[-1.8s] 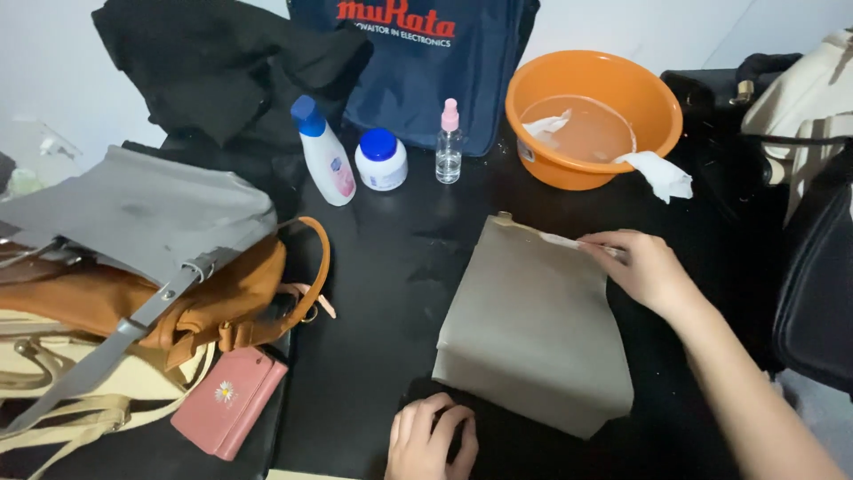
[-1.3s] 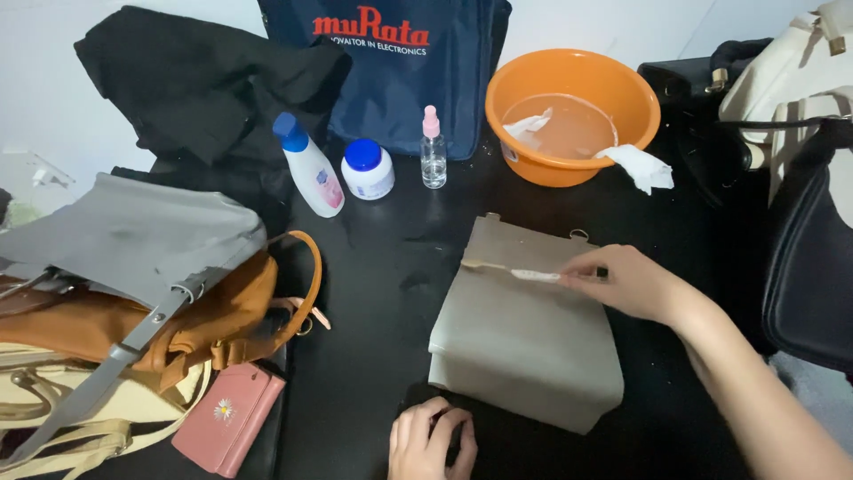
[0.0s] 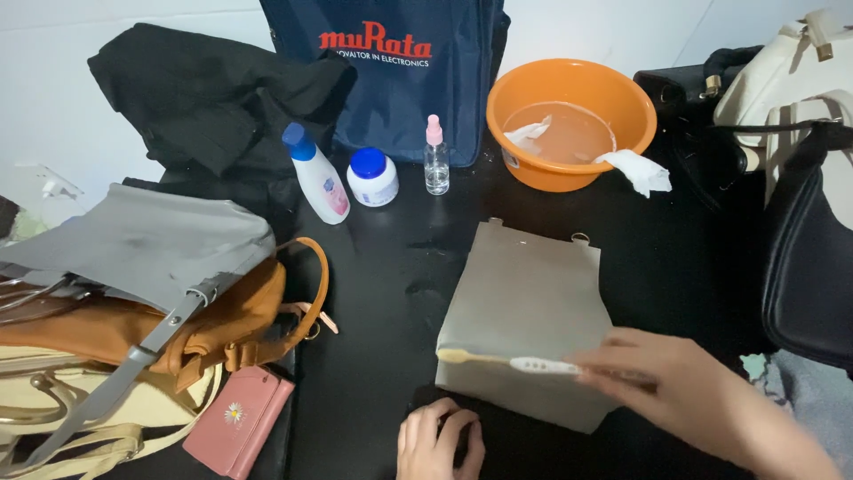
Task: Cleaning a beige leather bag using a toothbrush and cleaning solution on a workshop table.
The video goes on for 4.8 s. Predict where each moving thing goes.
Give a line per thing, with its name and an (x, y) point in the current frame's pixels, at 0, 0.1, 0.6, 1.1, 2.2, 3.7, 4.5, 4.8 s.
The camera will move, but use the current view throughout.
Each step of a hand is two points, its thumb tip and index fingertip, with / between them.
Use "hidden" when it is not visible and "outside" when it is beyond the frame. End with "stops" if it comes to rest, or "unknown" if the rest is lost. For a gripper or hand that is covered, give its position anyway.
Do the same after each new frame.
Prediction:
white and yellow toothbrush: (544, 365) (543, 375) (557, 252) (554, 292) (578, 247) (604, 261) (597, 328) (617, 357)
right hand: (591, 382)/(560, 362) (594, 390)/(555, 368) (582, 267)/(572, 256) (586, 303)/(577, 310) (606, 261)/(591, 251) (635, 279)/(613, 262) (638, 339)/(605, 329) (663, 365)/(617, 354)

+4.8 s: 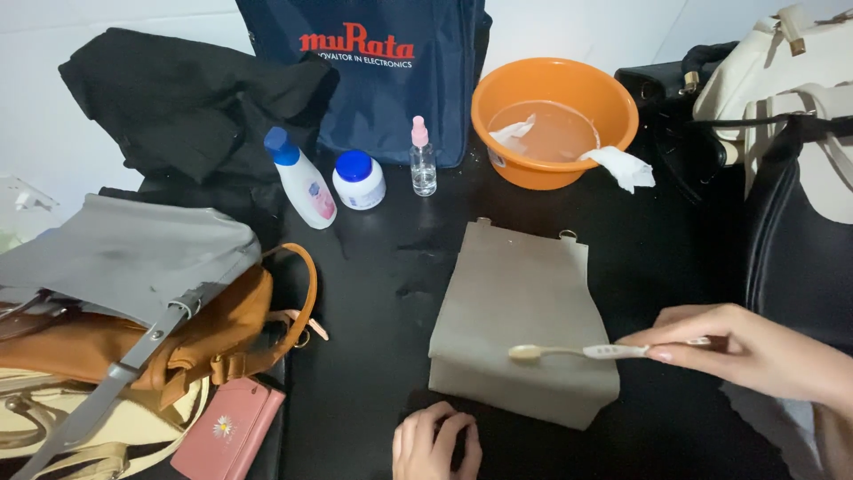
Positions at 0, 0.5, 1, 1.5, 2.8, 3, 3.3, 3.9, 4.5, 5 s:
white and yellow toothbrush: (610, 351) (587, 260) (607, 326) (617, 275) (622, 268) (612, 299) (646, 350) (621, 274) (668, 372) (617, 280)
right hand: (656, 357)/(610, 347) (613, 273)/(597, 260) (648, 330)/(613, 324) (653, 292)/(629, 275) (650, 284)/(644, 278) (642, 311)/(629, 316) (691, 360)/(661, 349) (649, 288)/(643, 285) (717, 383)/(683, 361) (647, 297)/(635, 286)

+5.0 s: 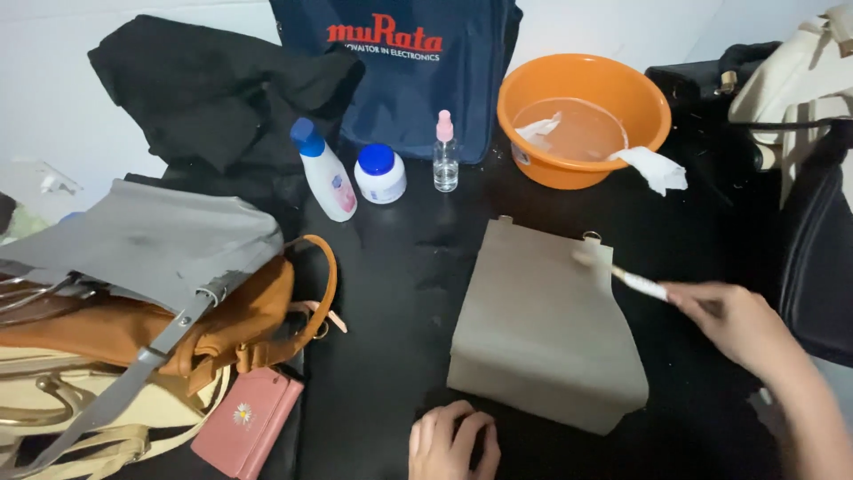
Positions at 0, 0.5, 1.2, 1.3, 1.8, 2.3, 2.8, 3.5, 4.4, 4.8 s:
white and yellow toothbrush: (642, 284) (689, 376) (669, 354) (681, 378) (657, 331) (639, 275) (663, 279) (651, 290) (647, 312) (624, 319)
right hand: (674, 303)/(661, 292) (743, 383)/(698, 359) (713, 367)/(683, 351) (730, 390)/(687, 363) (696, 346)/(675, 336) (667, 287)/(658, 281) (693, 291)/(676, 285) (682, 305)/(662, 292) (692, 327)/(659, 309) (668, 334)/(632, 316)

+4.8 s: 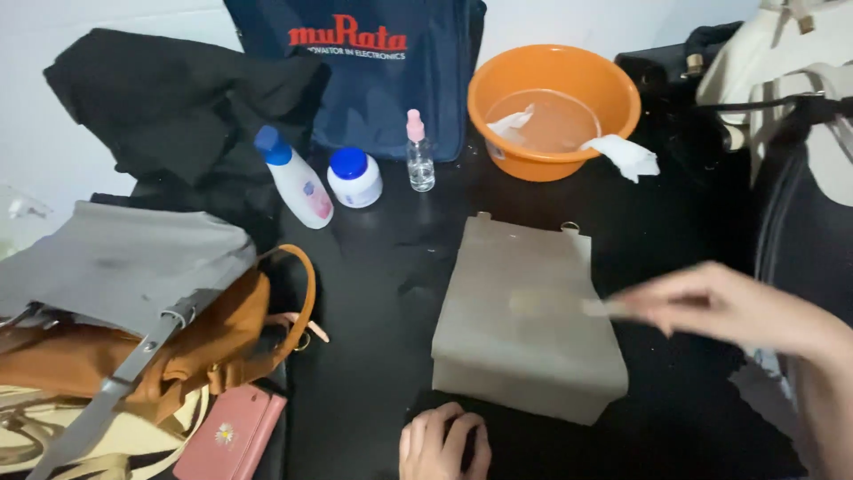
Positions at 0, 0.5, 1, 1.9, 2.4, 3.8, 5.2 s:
white and yellow toothbrush: (605, 308) (614, 265) (587, 335) (583, 290) (581, 333) (541, 304) (665, 295)
right hand: (649, 320)/(613, 304) (646, 277)/(624, 266) (632, 343)/(597, 335) (626, 301)/(594, 294) (621, 335)/(587, 332) (570, 305)/(538, 305) (695, 316)/(683, 300)

